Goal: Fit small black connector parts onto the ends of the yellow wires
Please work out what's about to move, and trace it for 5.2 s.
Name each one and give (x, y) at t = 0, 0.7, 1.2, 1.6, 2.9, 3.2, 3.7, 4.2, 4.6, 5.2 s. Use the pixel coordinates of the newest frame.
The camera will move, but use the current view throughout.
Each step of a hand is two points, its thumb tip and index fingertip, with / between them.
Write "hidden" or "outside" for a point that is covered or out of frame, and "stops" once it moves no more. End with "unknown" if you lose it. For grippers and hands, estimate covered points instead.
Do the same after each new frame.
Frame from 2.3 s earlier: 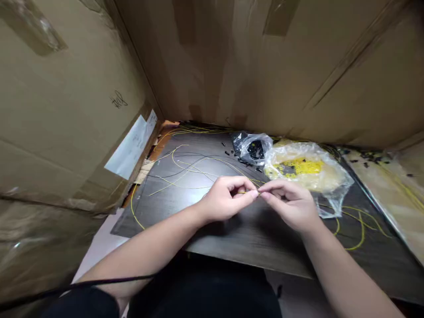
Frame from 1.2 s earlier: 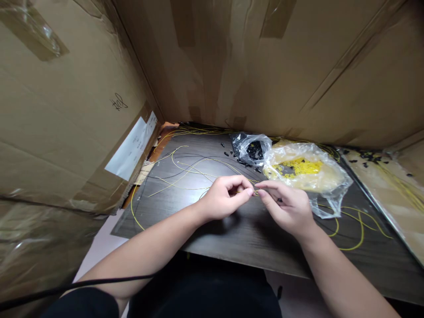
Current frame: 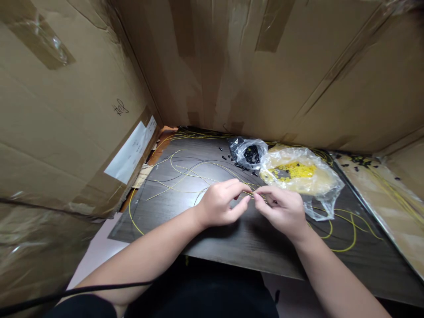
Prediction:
thin yellow wire: (250, 194) (248, 193) (248, 193) (250, 192) (248, 191) (248, 191) (247, 189) (248, 191) (248, 186) (246, 187)
left hand: (248, 200)/(252, 194) (246, 195)/(247, 196) (247, 194)/(247, 197) (250, 193)/(247, 197) (247, 194)/(247, 193) (247, 194)/(244, 194) (246, 192)/(245, 191) (244, 194)/(246, 193) (243, 191)/(246, 188) (242, 191)/(245, 190)
right hand: (256, 196)/(255, 197) (257, 195)/(253, 191) (254, 198)/(251, 193) (257, 195)/(253, 189) (252, 194)/(252, 192) (250, 194)/(249, 190) (250, 192)/(248, 188) (255, 201)/(245, 196) (268, 195)/(262, 169) (252, 195)/(250, 183)

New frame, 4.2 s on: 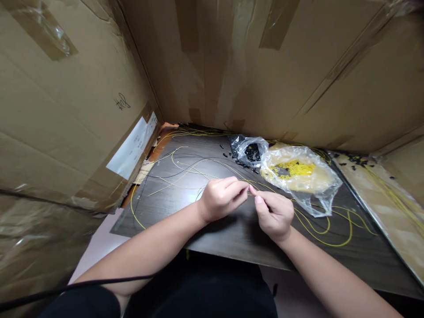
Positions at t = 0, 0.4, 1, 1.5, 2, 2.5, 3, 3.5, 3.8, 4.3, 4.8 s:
right hand: (256, 197)/(246, 192) (269, 191)/(263, 166) (253, 191)/(252, 179) (254, 189)/(249, 181) (256, 185)/(252, 177) (254, 191)/(253, 181) (252, 195)/(253, 189) (252, 194)/(253, 189) (252, 194)/(252, 189) (252, 192)/(252, 187) (255, 190)/(254, 185)

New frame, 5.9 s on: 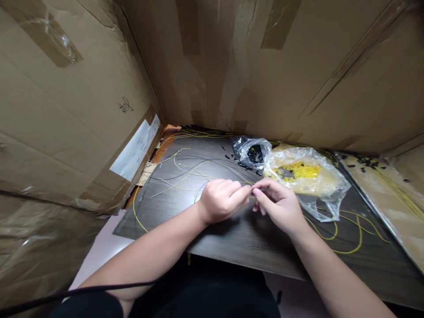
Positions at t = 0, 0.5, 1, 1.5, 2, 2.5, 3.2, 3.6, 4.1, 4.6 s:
right hand: (254, 192)/(252, 191) (255, 193)/(254, 197) (259, 192)/(256, 184) (256, 195)/(254, 189) (258, 196)/(254, 187) (260, 195)/(262, 189) (255, 193)/(254, 194) (255, 192)/(255, 197) (254, 197)/(253, 196) (255, 196)/(254, 193)

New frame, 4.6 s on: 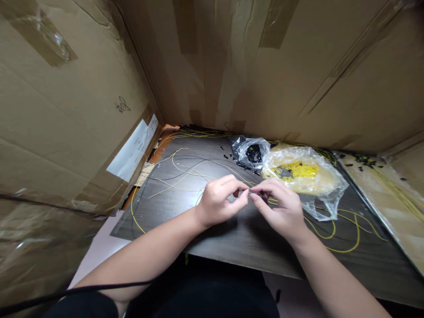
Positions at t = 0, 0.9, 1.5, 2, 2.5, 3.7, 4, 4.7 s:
small black connector: hidden (247, 184) (255, 187) (249, 188) (254, 189) (250, 190) stops
left hand: (248, 194)/(250, 194) (243, 189)/(245, 186) (244, 191)/(248, 187) (245, 193)/(249, 189) (248, 196)/(251, 193) (245, 192)/(248, 188) stops
right hand: (253, 196)/(252, 193) (254, 197)/(246, 186) (258, 192)/(253, 181) (251, 193)/(245, 186) (257, 190)/(254, 188) stops

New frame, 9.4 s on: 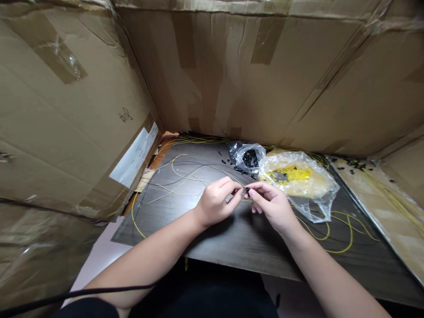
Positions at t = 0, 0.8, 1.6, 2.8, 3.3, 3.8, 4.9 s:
left hand: (241, 192)/(243, 194) (242, 194)/(245, 193) (242, 193)/(243, 193) (237, 188)/(237, 190) (234, 186)/(234, 189) (240, 184)/(239, 188) (236, 192)/(237, 190)

